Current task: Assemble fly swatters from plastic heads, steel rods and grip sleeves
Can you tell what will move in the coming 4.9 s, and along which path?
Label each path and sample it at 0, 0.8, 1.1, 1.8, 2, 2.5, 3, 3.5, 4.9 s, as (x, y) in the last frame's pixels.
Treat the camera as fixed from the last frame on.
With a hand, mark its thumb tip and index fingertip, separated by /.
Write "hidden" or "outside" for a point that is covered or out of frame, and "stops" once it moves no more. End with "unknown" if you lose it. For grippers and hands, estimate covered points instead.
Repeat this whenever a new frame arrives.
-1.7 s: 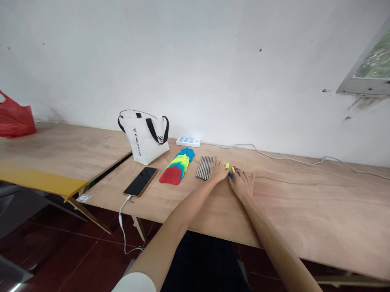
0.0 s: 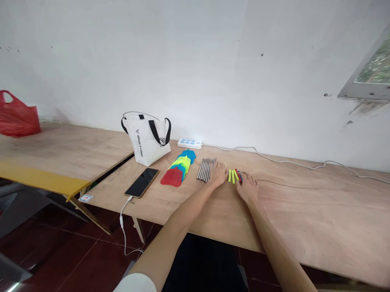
red fly swatter head: (172, 177) (172, 177) (172, 177) (180, 173) (180, 172) (177, 174) (203, 167) (204, 166) (186, 169)
left hand: (227, 170)/(225, 169) (233, 179)/(232, 172) (218, 177)/(217, 170) (190, 175)/(176, 166) (190, 175)/(176, 166) (183, 181)/(171, 170) (209, 175)/(200, 158) (193, 168)/(178, 159) (185, 166)/(175, 160)
right hand: (240, 180)/(238, 173) (240, 184)/(235, 175) (240, 183)/(235, 176) (243, 183)/(238, 175) (243, 182)/(239, 176) (242, 182)/(238, 175) (212, 175)/(212, 169) (207, 171)/(208, 169) (189, 171)/(190, 161)

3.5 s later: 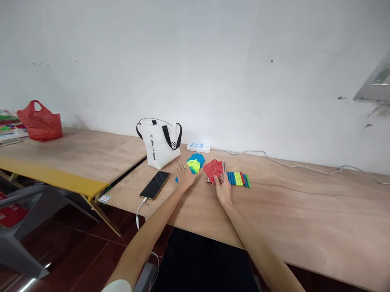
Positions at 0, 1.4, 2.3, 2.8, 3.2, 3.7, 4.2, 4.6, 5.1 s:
red fly swatter head: (213, 170) (194, 172) (192, 168) stops
left hand: (200, 172)/(185, 162) (192, 169)/(182, 163) (192, 178)/(182, 170) (194, 176)/(184, 167) (196, 174)/(184, 166) (195, 174)/(186, 166) (197, 169)/(185, 164) (196, 168)/(186, 164) (216, 172)/(210, 164)
right hand: (215, 175)/(216, 172) (196, 174)/(197, 165) (203, 179)/(196, 175) (238, 181)/(232, 175) (253, 181)/(247, 176) (254, 182)/(249, 177) (256, 182)/(250, 177) (255, 182)/(250, 177) (246, 184)/(241, 180)

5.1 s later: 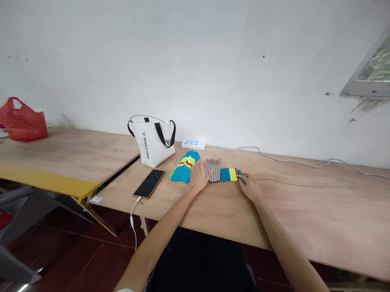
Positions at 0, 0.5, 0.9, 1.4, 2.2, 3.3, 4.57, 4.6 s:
left hand: (211, 169)/(205, 161) (218, 183)/(210, 168) (214, 180)/(211, 171) (213, 181)/(212, 174) (216, 182)/(214, 172) (227, 185)/(227, 174) (222, 181)/(219, 174) (222, 181)/(219, 174)
right hand: (240, 180)/(236, 176) (245, 183)/(240, 175) (245, 182)/(241, 175) (244, 181)/(241, 175) (241, 181)/(236, 175) (232, 180)/(233, 171) (222, 177)/(225, 169) (222, 177)/(225, 168)

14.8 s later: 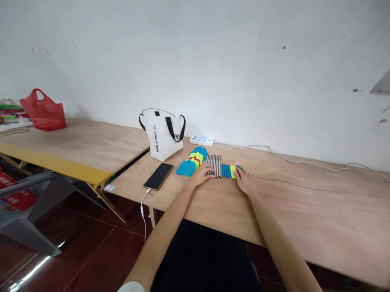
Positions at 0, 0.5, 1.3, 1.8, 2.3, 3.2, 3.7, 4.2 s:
left hand: (214, 177)/(216, 173) (208, 179)/(216, 172) (206, 176)/(214, 171) (211, 178)/(216, 173) (217, 177)/(220, 173) stops

